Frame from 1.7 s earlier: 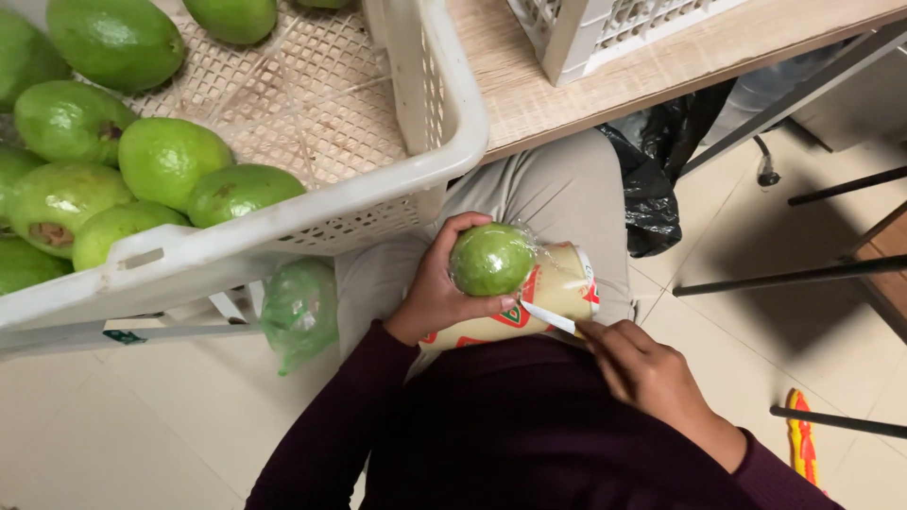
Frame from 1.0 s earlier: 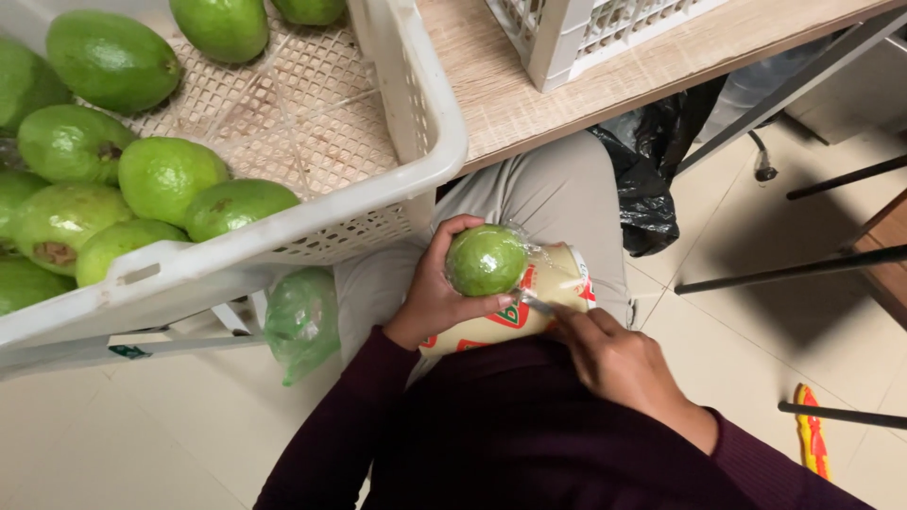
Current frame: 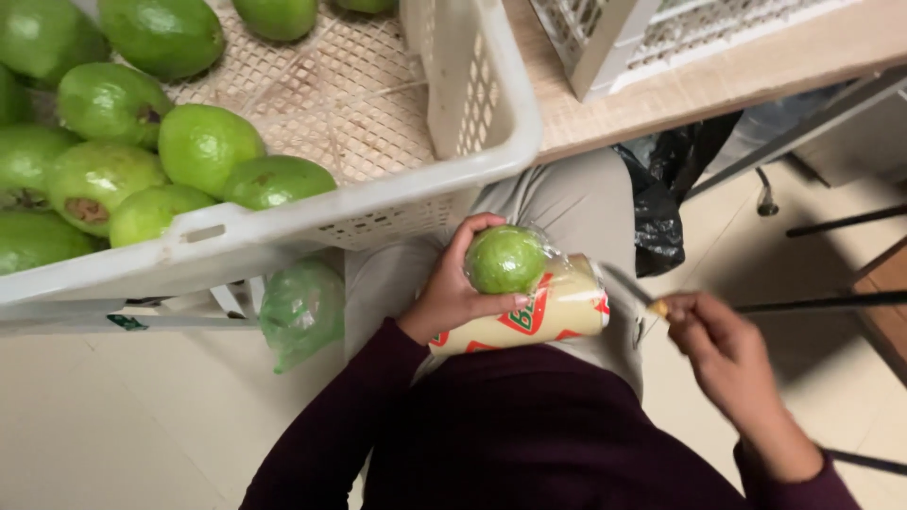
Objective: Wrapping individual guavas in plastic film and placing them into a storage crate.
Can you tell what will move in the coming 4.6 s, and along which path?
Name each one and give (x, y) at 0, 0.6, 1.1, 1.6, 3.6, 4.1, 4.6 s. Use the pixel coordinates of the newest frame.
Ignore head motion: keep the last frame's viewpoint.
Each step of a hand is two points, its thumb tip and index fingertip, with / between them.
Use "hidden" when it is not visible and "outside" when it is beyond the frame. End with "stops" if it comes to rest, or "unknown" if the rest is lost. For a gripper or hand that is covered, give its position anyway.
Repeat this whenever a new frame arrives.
round green guava in plastic film: (506, 261) (508, 257) (511, 251) (511, 251) outside outside outside
small knife with yellow handle: (649, 302) (550, 330) (483, 339) (434, 350) hidden hidden hidden
right hand: (677, 317)/(659, 312) (571, 342)/(553, 333) (497, 348)/(481, 337) (445, 358)/(436, 347) outside outside (249, 151)/(148, 159)

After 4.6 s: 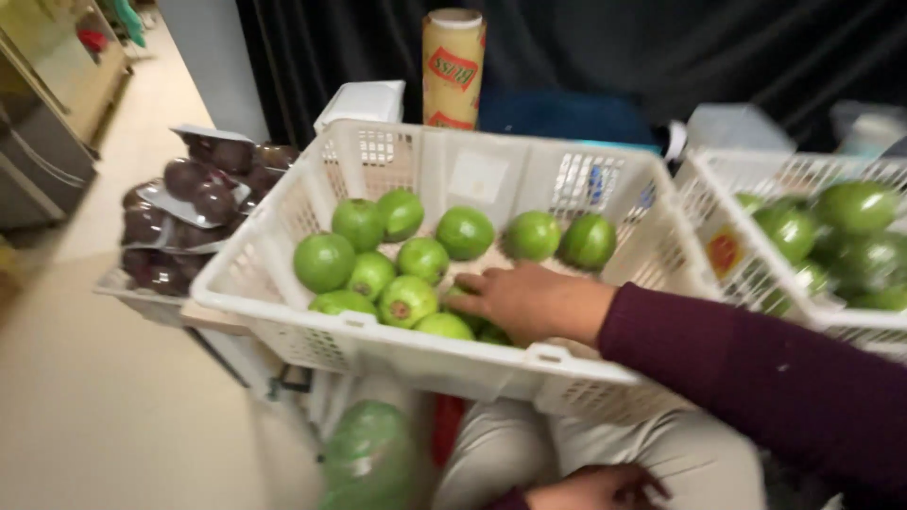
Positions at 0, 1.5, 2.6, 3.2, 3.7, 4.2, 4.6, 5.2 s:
round bright green guava: (465, 302) (726, 284) (635, 484) (633, 483) (631, 470) (634, 472) (636, 477) (641, 491)
left hand: outside/(661, 500) (654, 484)/(668, 482) (644, 486)/(652, 457) (641, 485)/(648, 454) outside/(637, 437) outside/(633, 433) outside/(638, 437) (644, 490)/(648, 456)
right hand: (504, 312)/(445, 294) (649, 309)/(629, 208) (681, 481)/(674, 472) (669, 470)/(670, 467) (684, 481)/(688, 493) (696, 481)/outside (682, 469)/(705, 509) (694, 471)/(699, 504)

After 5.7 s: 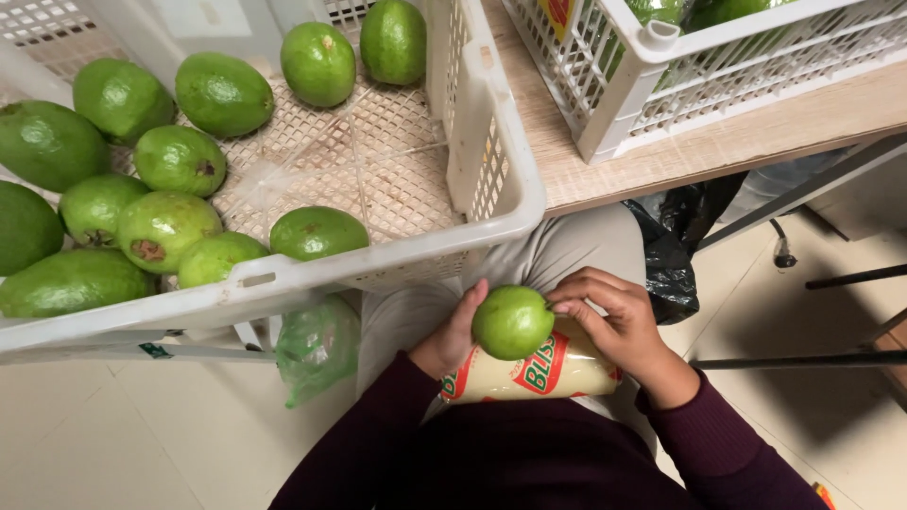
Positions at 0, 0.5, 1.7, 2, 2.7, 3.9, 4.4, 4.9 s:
Bliss plastic film roll: (530, 367) (530, 367) (530, 367) (530, 367) (530, 367) (530, 367) (533, 353) (603, 370)
round bright green guava: (512, 322) (531, 310) (525, 312) (521, 312) (518, 317) (566, 293) (623, 270) (684, 296)
left hand: (484, 277)/(531, 291) (531, 360)/(526, 271) (530, 344)/(523, 275) (526, 338)/(518, 276) (525, 336)/(519, 281) (537, 363)/(523, 280) (527, 398)/(536, 312) (587, 417)/(609, 339)
right hand: (554, 304)/(548, 304) (574, 281)/(574, 303) (557, 281)/(570, 299) (554, 284)/(567, 302) (703, 241)/(711, 248) (585, 298)/(567, 256) (668, 288)/(604, 251) (719, 317)/(664, 278)

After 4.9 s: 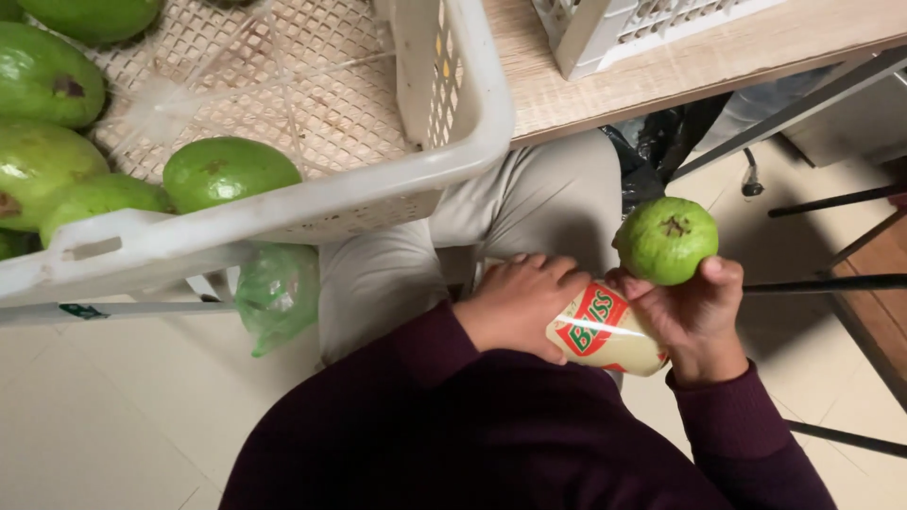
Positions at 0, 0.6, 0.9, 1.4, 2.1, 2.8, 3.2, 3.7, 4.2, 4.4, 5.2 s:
round bright green guava: (667, 241) (662, 222) (660, 215) (648, 201) (623, 204) (616, 202) (610, 206) (607, 210) stops
left hand: (557, 365)/(582, 285) (571, 327)/(564, 313) (561, 340)/(554, 300) (570, 342)/(574, 296) (573, 346)/(588, 297) (607, 349)/(620, 316) (603, 351)/(625, 319) (600, 355)/(630, 324) (600, 356)/(617, 344) (598, 356)/(632, 322) (601, 355)/(648, 313)
right hand: (705, 265)/(646, 220) (712, 228)/(646, 203) (706, 220)/(646, 202) (688, 198)/(629, 195) (654, 194)/(602, 206) (648, 193)/(602, 202) (641, 194)/(596, 204) (635, 203)/(589, 210) stops

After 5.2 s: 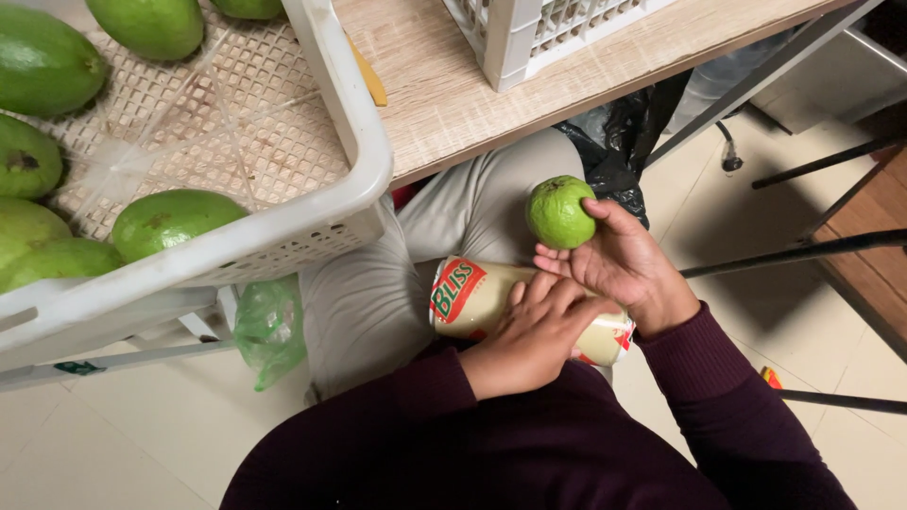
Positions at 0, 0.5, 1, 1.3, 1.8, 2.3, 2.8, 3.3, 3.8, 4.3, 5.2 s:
Bliss plastic film roll: (531, 310) (529, 310) (529, 308) (528, 311) (528, 309) (529, 305) (526, 302) (527, 301) (539, 298) (549, 319) (540, 319)
round bright green guava: (563, 213) (559, 210) (559, 212) (557, 212) (557, 211) (559, 212) (557, 216) (552, 232) (571, 236) (566, 284) (569, 319)
left hand: (576, 354)/(613, 307) (619, 334)/(616, 316) (633, 334)/(635, 332) (601, 297)/(599, 291) (628, 330)/(622, 316) (634, 337)/(617, 343) (582, 340)/(579, 341) (559, 368)/(567, 349) (546, 328)/(543, 324) (620, 340)/(615, 345) (602, 272)/(600, 266)
right hand: (586, 203)/(548, 211) (585, 209)/(549, 222) (582, 206)/(550, 216) (582, 207)/(544, 222) (578, 208)/(544, 222) (579, 202)/(546, 212) (569, 217)/(550, 198) (561, 246)/(553, 210) (581, 249)/(561, 206) (578, 302)/(550, 259) (683, 349)/(663, 336)

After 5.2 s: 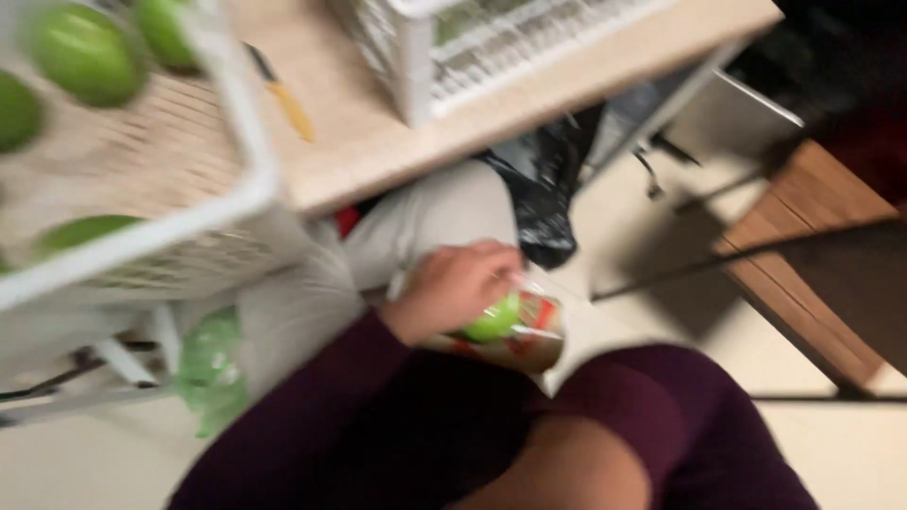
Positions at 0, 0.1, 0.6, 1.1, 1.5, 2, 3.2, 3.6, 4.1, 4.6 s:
round bright green guava: (489, 312) (489, 312) (489, 312) (489, 312) (489, 312) (489, 312) (473, 350) (500, 308) (491, 317) (465, 304)
left hand: (516, 278)/(516, 274) (510, 276)/(508, 273) (497, 283)/(484, 279) (518, 299)/(509, 299) (519, 297)/(511, 294) (509, 288)/(504, 286) (481, 290)/(482, 298) (435, 258)/(478, 249) (497, 369)/(473, 274) (467, 275)/(468, 290)
right hand: (570, 332)/(555, 324) (595, 318)/(578, 311) (505, 215)/(486, 208) (524, 248)/(491, 277) (530, 293)/(532, 304) (525, 271)/(527, 283) (465, 394)/(440, 345) (507, 281)/(467, 268) (490, 274)/(467, 277) (473, 343)/(448, 279)

